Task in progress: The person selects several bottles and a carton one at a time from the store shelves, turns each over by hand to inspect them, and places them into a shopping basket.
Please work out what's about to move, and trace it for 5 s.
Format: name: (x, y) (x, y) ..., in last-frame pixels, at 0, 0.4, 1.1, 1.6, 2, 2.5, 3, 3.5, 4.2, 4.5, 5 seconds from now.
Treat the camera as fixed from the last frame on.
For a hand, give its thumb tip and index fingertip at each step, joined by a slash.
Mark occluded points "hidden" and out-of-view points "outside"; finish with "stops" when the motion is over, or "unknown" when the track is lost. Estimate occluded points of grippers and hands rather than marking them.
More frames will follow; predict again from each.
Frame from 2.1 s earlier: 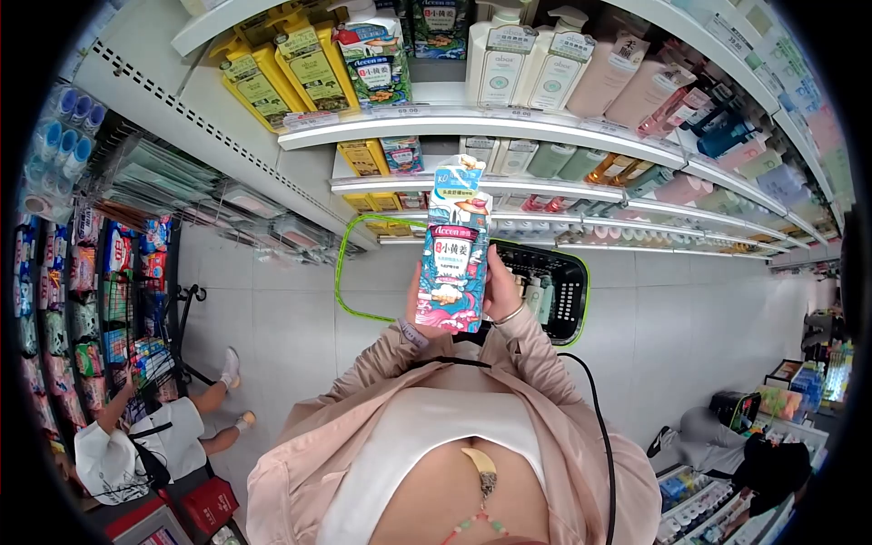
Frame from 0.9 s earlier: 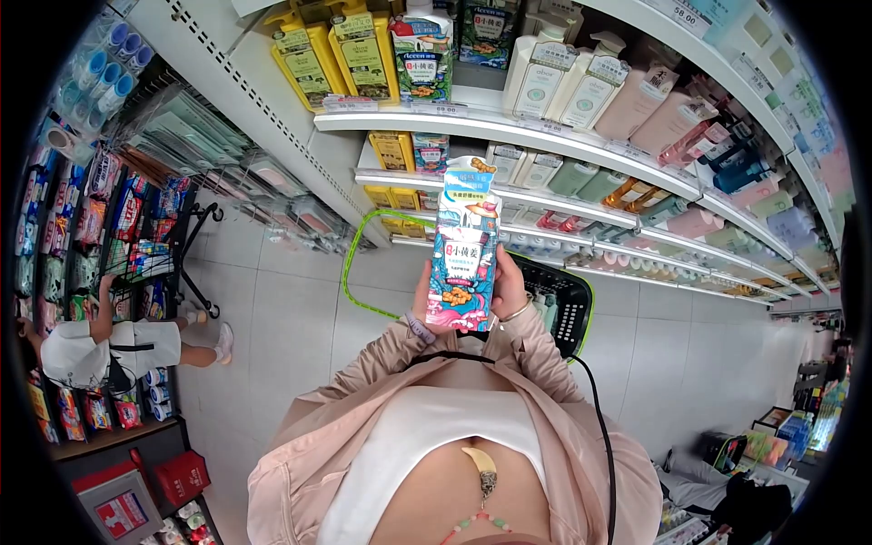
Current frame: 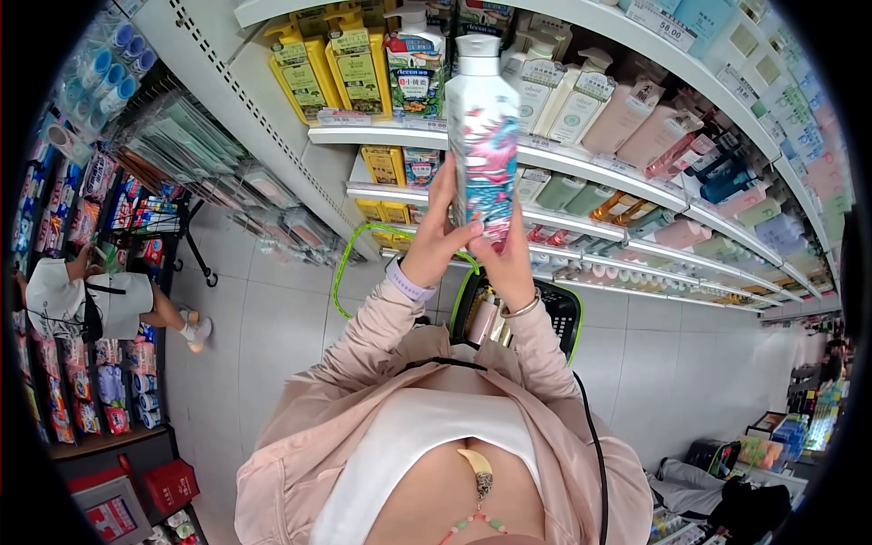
colorful patterned pump bottle: (484, 147) (525, 188) (473, 213) (472, 218) (474, 227) (495, 239) (567, 280) (567, 304) (523, 294) stops
left hand: (471, 219)/(461, 170) (496, 245)/(478, 168) (451, 143)/(468, 125) (453, 151)/(465, 130) (458, 158)/(467, 146) (484, 178)/(491, 170) (569, 253)/(565, 247) (537, 302)/(527, 289) (496, 320)/(482, 298) (493, 320)/(481, 296) (491, 318)/(495, 310)
right hand: (484, 232)/(506, 190) (563, 221)/(511, 195) (506, 245)/(472, 233) (504, 247)/(470, 238) (501, 248)/(473, 243) (512, 260)/(497, 256) (560, 297)/(543, 292) (516, 345)/(532, 333) (486, 328)/(496, 323) stops

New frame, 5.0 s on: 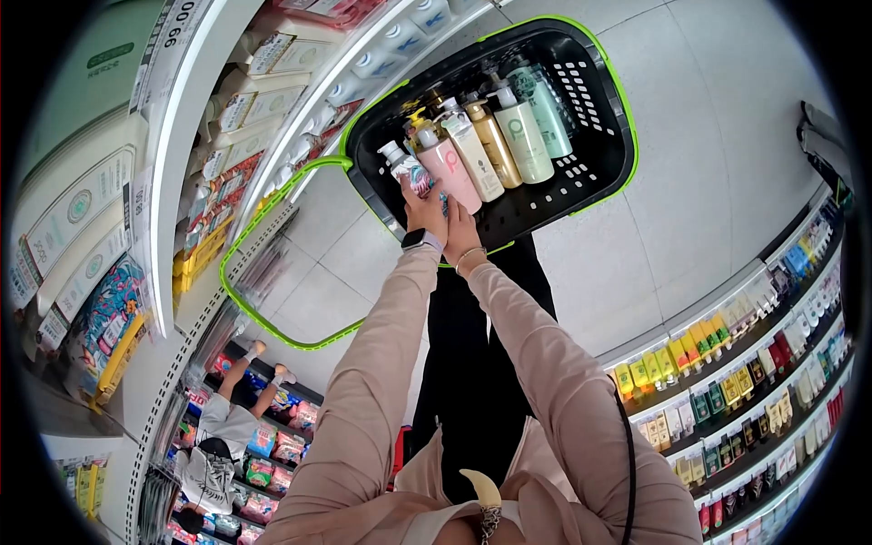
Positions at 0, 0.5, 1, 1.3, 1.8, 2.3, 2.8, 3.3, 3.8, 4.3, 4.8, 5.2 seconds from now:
colorful patterned pump bottle: (413, 176) (417, 177) (418, 176) (424, 193) (639, 69) stops
black shopping basket with green handle: (490, 139) (490, 139) (490, 139) (490, 139) (485, 144) (496, 132) (627, 82) (670, 71) (713, 75) (712, 74) (702, 70) (702, 70)
pale green pump bottle: (523, 140) (523, 140) (523, 140) (523, 140) (523, 140) (523, 140) (523, 140) (523, 140) (523, 140) (523, 140) (523, 140) (673, 94)
left hand: (441, 198)/(434, 178) (437, 201)/(433, 192) (425, 209)/(425, 188) (396, 269)/(382, 242) (385, 320)/(378, 317) (400, 313)/(393, 311) (467, 281)/(451, 280) (526, 240)/(508, 244) (579, 216)/(564, 211) (584, 193)/(566, 184) (672, 133)/(656, 135) (697, 58)/(686, 50)
right hand: (438, 228)/(451, 194) (435, 227)/(445, 198) (431, 226)/(442, 195) (450, 228)/(465, 205) (488, 253)/(484, 236) (508, 242)/(502, 223) (606, 180)/(603, 148) (713, 198)/(709, 181) (721, 184)/(715, 174) (733, 129)/(727, 129) (697, 122)/(693, 123) (713, 112)/(702, 118)

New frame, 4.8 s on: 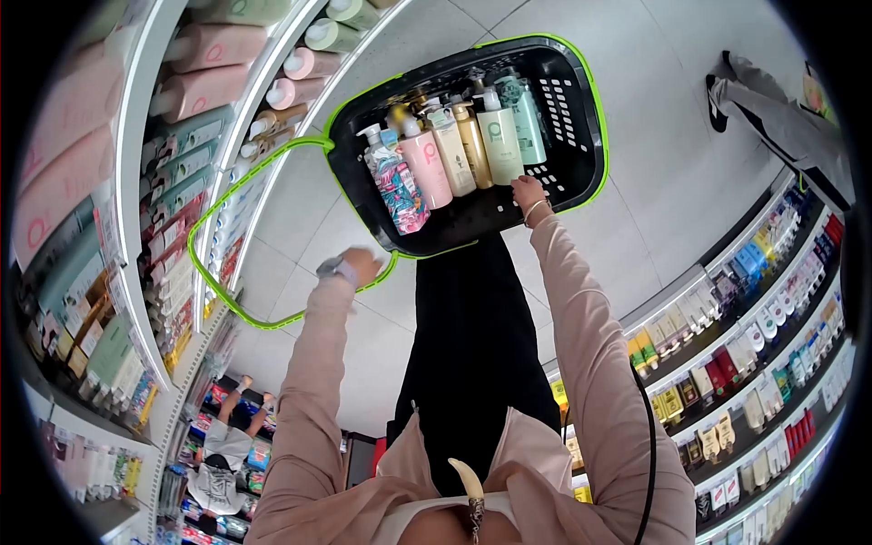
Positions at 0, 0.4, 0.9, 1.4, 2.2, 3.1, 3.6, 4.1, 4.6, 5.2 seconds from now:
pale green pump bottle: (500, 143) (492, 149) (485, 157) (443, 165) (248, 341) (80, 386) hidden hidden hidden hidden
left hand: (381, 262)/(371, 264) (483, 114)/(474, 106) (492, 125)/(485, 111) (472, 195)/(367, 167) unknown
right hand: (510, 180)/(512, 178) (517, 170)/(513, 176) (530, 172)/(516, 172) (544, 165)/(509, 156) unknown

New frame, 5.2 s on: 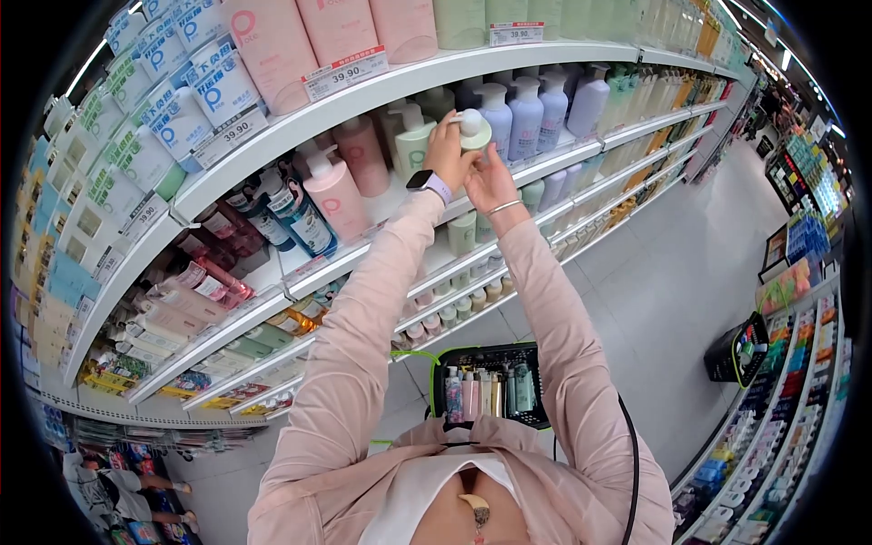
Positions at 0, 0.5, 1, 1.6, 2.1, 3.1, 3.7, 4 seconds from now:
left hand: (477, 153)/(461, 118) (469, 134)/(445, 122) (463, 169)/(458, 138) (443, 421)/(444, 418) (473, 408)/(474, 406) (513, 395)/(515, 387) (498, 410)/(500, 403) (511, 386)/(507, 389)
right hand: (494, 142)/(468, 148) (486, 137)/(466, 142) (497, 192)/(478, 189) (521, 415)/(512, 415) (505, 406)/(500, 409) (519, 397)/(533, 395) (515, 399)/(529, 399) (514, 397)/(514, 397)

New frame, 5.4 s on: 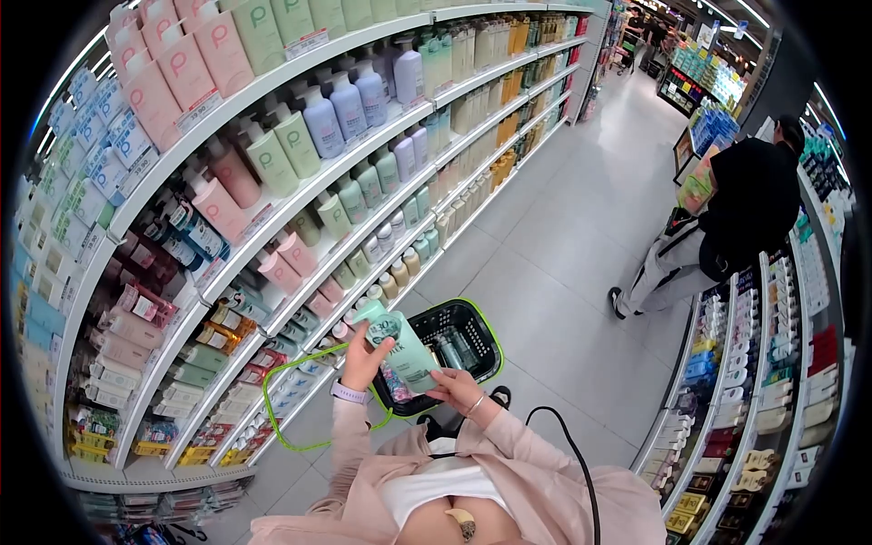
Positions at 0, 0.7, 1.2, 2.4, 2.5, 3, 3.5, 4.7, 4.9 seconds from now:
mint green shampoo bottle: (402, 349) (579, 263) (597, 219) (558, 74) (558, 69) (576, 62) (585, 50) hidden hidden
left hand: (392, 341)/(384, 320) (571, 245)/(556, 237) (587, 207)/(576, 202) (553, 70)/(545, 71) (555, 67)/(547, 67) (579, 62)/(573, 60) (586, 53)/(585, 48) (570, 57)/(564, 55) (567, 58)/(564, 57)
right hand: (434, 371)/(428, 373) (588, 297)/(574, 306) (609, 257)/(598, 263) (572, 99)/(568, 103) (573, 94)/(569, 97) (584, 81)/(579, 84) (588, 62)/(583, 61) (567, 59)/(564, 61) (566, 61)/(562, 62)

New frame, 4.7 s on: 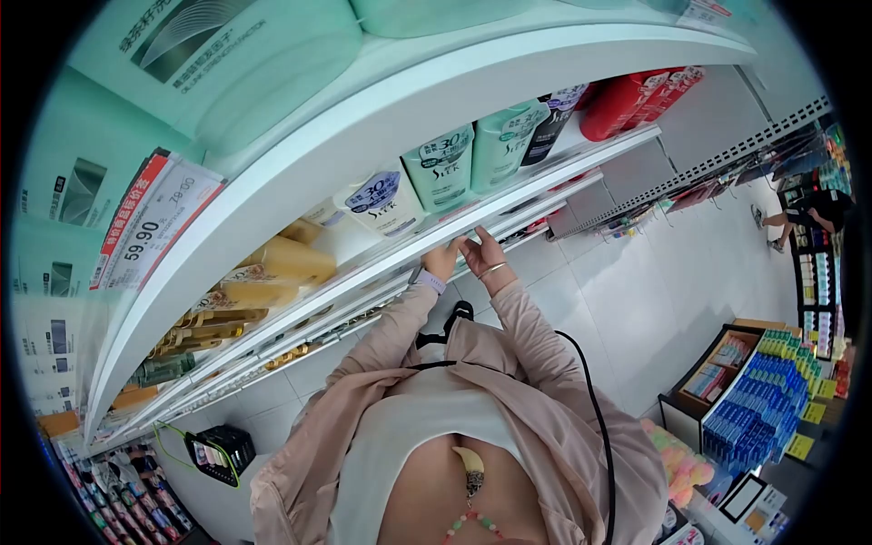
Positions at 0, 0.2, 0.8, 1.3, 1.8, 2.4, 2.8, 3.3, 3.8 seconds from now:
left hand: (464, 241)/(451, 222) (455, 239)/(450, 227) (444, 313)/(445, 298) (343, 433)/(345, 431) (353, 475)/(356, 471) (287, 481)/(289, 479) (284, 500)/(285, 497) (231, 494)/(233, 491) (229, 490)/(230, 487)
right hand: (476, 224)/(464, 223) (474, 223)/(462, 221) (461, 235)/(460, 230) (389, 358)/(392, 358) (335, 370)/(342, 369) (243, 412)/(247, 407) (236, 444)/(240, 440) (236, 453)/(242, 451) (224, 465)/(227, 465)

